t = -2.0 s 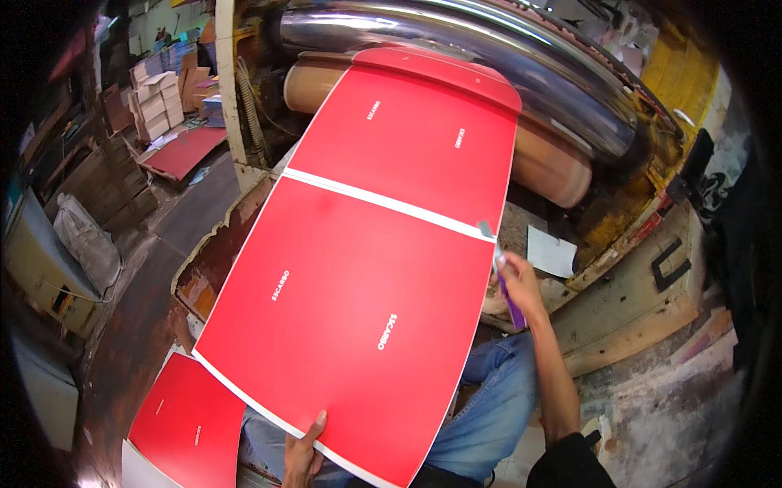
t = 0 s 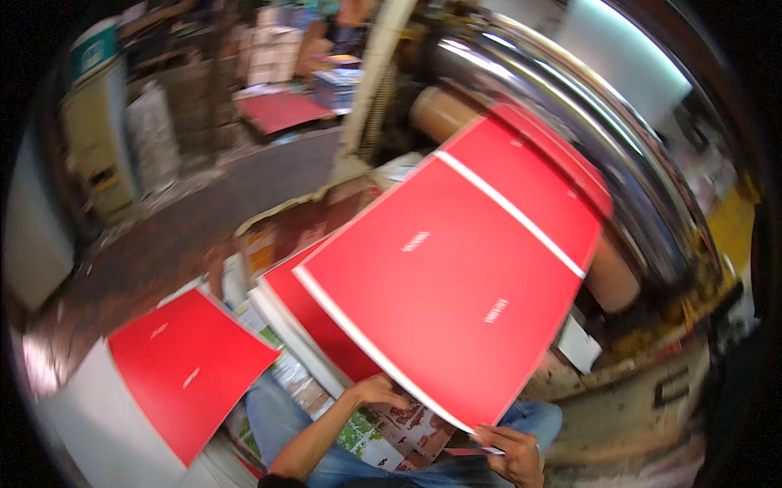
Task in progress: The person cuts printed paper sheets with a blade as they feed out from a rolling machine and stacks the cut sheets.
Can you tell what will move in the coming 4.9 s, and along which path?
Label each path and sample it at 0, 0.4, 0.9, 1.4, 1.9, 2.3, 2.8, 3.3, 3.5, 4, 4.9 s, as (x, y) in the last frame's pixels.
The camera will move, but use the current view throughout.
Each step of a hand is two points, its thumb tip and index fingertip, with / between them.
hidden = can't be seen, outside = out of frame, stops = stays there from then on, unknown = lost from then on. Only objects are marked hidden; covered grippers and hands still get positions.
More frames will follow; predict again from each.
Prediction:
purple-handled blade: (486, 451) (558, 342) (546, 348) (526, 368) (518, 362) (483, 399) (473, 410) (539, 330) (546, 326) (535, 318) (502, 350)
red printed sheet: (450, 278) (416, 301) (374, 332) (337, 357) (277, 370) (327, 320) hidden hidden hidden hidden hidden
red printed sheet: (532, 189) (532, 189) (532, 189) (532, 189) (497, 250) (496, 275) (442, 292) (419, 318) (401, 327) (333, 343) (353, 321)
red printed sheet: hidden hidden hidden hidden (571, 202) (571, 202) (571, 202) (571, 202) (571, 202) (552, 237) (561, 288)
left hand: (402, 402)/(403, 367) (380, 408)/(370, 391) (327, 433)/(325, 417) (276, 448)/(271, 428) (239, 449)/(228, 426) (316, 358)/(313, 352) (388, 388)/(382, 370) (353, 423)/(346, 402) (329, 435)/(319, 409) (283, 430)/(272, 409) (374, 375)/(331, 339)
right hand: (490, 449)/(479, 433) (562, 337)/(556, 330) (552, 339)/(549, 333) (524, 365)/(539, 346) (516, 351)/(517, 342) (486, 397)/(480, 383) (473, 415)/(467, 396) (541, 321)/(534, 319) (543, 331)/(548, 320) (535, 317)/(532, 308) (497, 355)/(496, 351)

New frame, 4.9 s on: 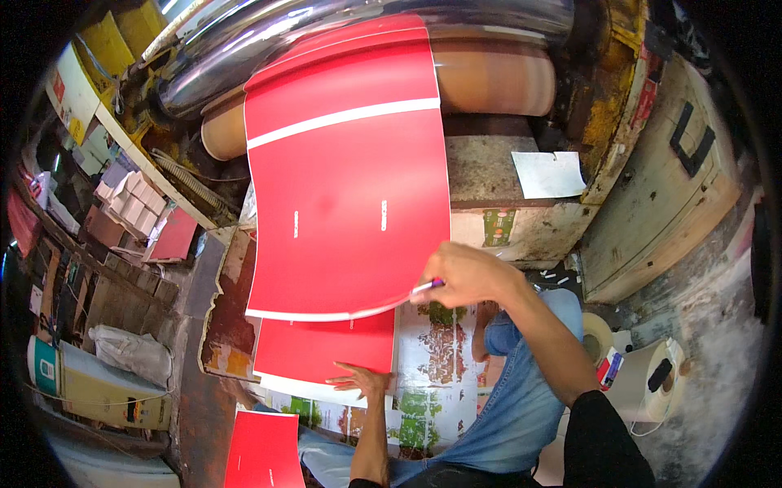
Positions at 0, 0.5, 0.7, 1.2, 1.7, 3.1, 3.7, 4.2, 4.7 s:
purple-handled blade: (425, 287) (425, 237) (469, 173) (463, 177) (457, 212) (463, 141) (459, 158) (443, 189) (442, 233)
red printed sheet: (345, 217) (327, 271) (329, 286) (333, 330) (323, 351) hidden hidden hidden hidden
red printed sheet: (340, 88) (340, 88) (340, 88) (319, 125) (324, 161) (329, 259) (332, 304) (313, 349) (337, 319)
red printed sheet: hidden hidden hidden hidden hidden (331, 95) (329, 110) (335, 132) (364, 158)
left hand: (389, 363)/(329, 369) (370, 375)/(359, 360) (365, 395)/(356, 379) (362, 435)/(353, 418) (343, 418)/(329, 408) (385, 376)/(379, 360) (381, 424)/(368, 405) (344, 421)/(336, 414) (386, 374)/(340, 374)
right hand: (423, 298)/(421, 293) (432, 232)/(425, 231) (459, 162)/(459, 157) (431, 179)/(443, 189) (426, 229)/(434, 231) (458, 130)/(454, 128) (427, 161)/(438, 166) (420, 209)/(433, 210) (415, 260)/(427, 260)

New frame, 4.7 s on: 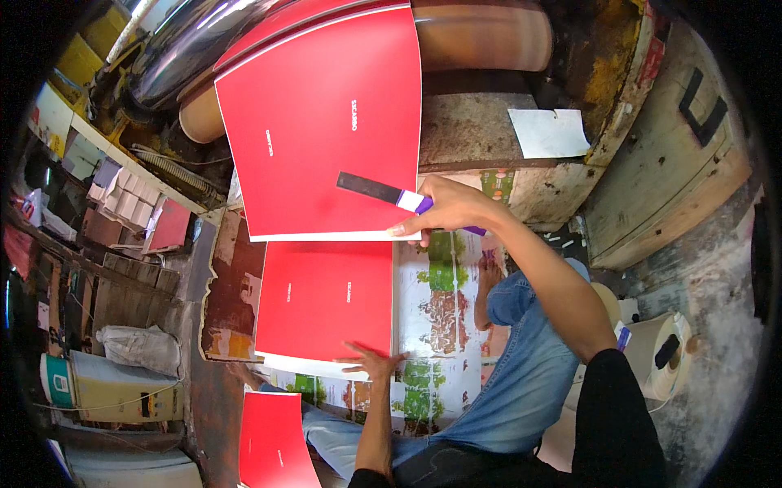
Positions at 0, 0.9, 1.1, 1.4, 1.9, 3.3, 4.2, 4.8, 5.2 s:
purple-handled blade: (412, 201) (453, 82) (422, 90) (431, 119) (417, 165) (401, 276) (427, 112) (400, 153) (395, 167)
red printed sheet: (321, 296) (286, 360) hidden hidden hidden hidden hidden hidden hidden
red printed sheet: (315, 128) (291, 220) (293, 240) (298, 266) (310, 310) (295, 338) hidden hidden hidden
red printed sheet: hidden (244, 61) (244, 61) (244, 61) (244, 61) (248, 190) (290, 256) (302, 303) (308, 331)
red printed sheet: hidden hidden hidden hidden hidden (206, 56) (206, 56) (214, 116) (244, 124)
left hand: (377, 349)/(331, 353) (358, 325)/(354, 311) (359, 348)/(354, 334) (356, 377)/(351, 360) (361, 416)/(356, 400) (341, 342)/(355, 322) (360, 368)/(353, 351) (370, 401)/(360, 389) (359, 400)/(348, 392)
right hand: (383, 235)/(398, 233) (445, 74)/(438, 72) (420, 84)/(416, 84) (425, 112)/(420, 114) (429, 151)/(403, 127) (416, 288)/(432, 274) (418, 106)/(414, 103) (418, 149)/(383, 132) (410, 170)/(391, 163)

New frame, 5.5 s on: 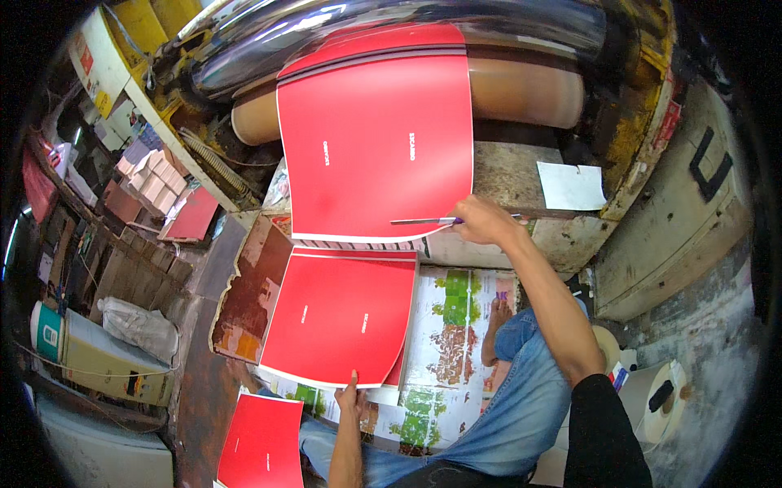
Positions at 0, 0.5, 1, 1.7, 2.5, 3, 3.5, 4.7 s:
purple-handled blade: (448, 221) (435, 263) (457, 228) (498, 158) (467, 205) (439, 242) (443, 291) (476, 183)
red printed sheet: (336, 320) (333, 327) (315, 351) hidden hidden hidden hidden hidden
red printed sheet: (373, 150) (374, 182) (361, 229) (355, 284) (355, 343) (338, 313) (327, 336) hidden
red printed sheet: hidden (380, 67) (380, 67) (380, 67) (344, 134) (374, 159) (372, 186) (356, 297)
red printed sheet: hidden hidden hidden hidden hidden hidden (377, 67) (365, 112)
left hand: (352, 373)/(343, 377) (403, 364)/(351, 359) (404, 334)/(399, 322) (391, 398)/(381, 380) (370, 423)/(367, 416) (362, 370)/(358, 374) (372, 334)/(403, 309) (403, 406)/(399, 397)
right hand: (457, 224)/(449, 217) (445, 277)/(455, 263) (459, 213)/(452, 212) (491, 174)/(491, 156) (474, 204)/(451, 190) (458, 241)/(443, 238) (457, 316)/(457, 307) (488, 176)/(467, 154)

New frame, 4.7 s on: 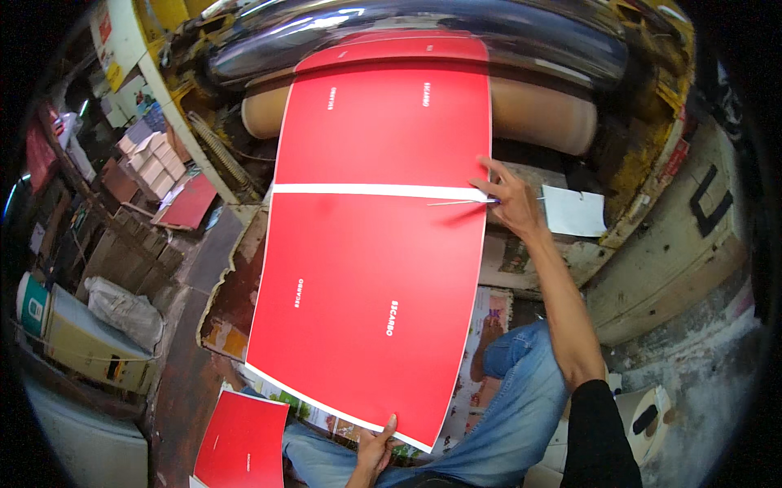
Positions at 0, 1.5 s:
purple-handled blade: (483, 201) (443, 313)
red printed sheet: (352, 305) (327, 347)
red printed sheet: (381, 120) (400, 212)
left hand: (392, 418)/(387, 408) (414, 362)/(381, 339)
right hand: (495, 196)/(477, 172) (458, 328)/(464, 316)

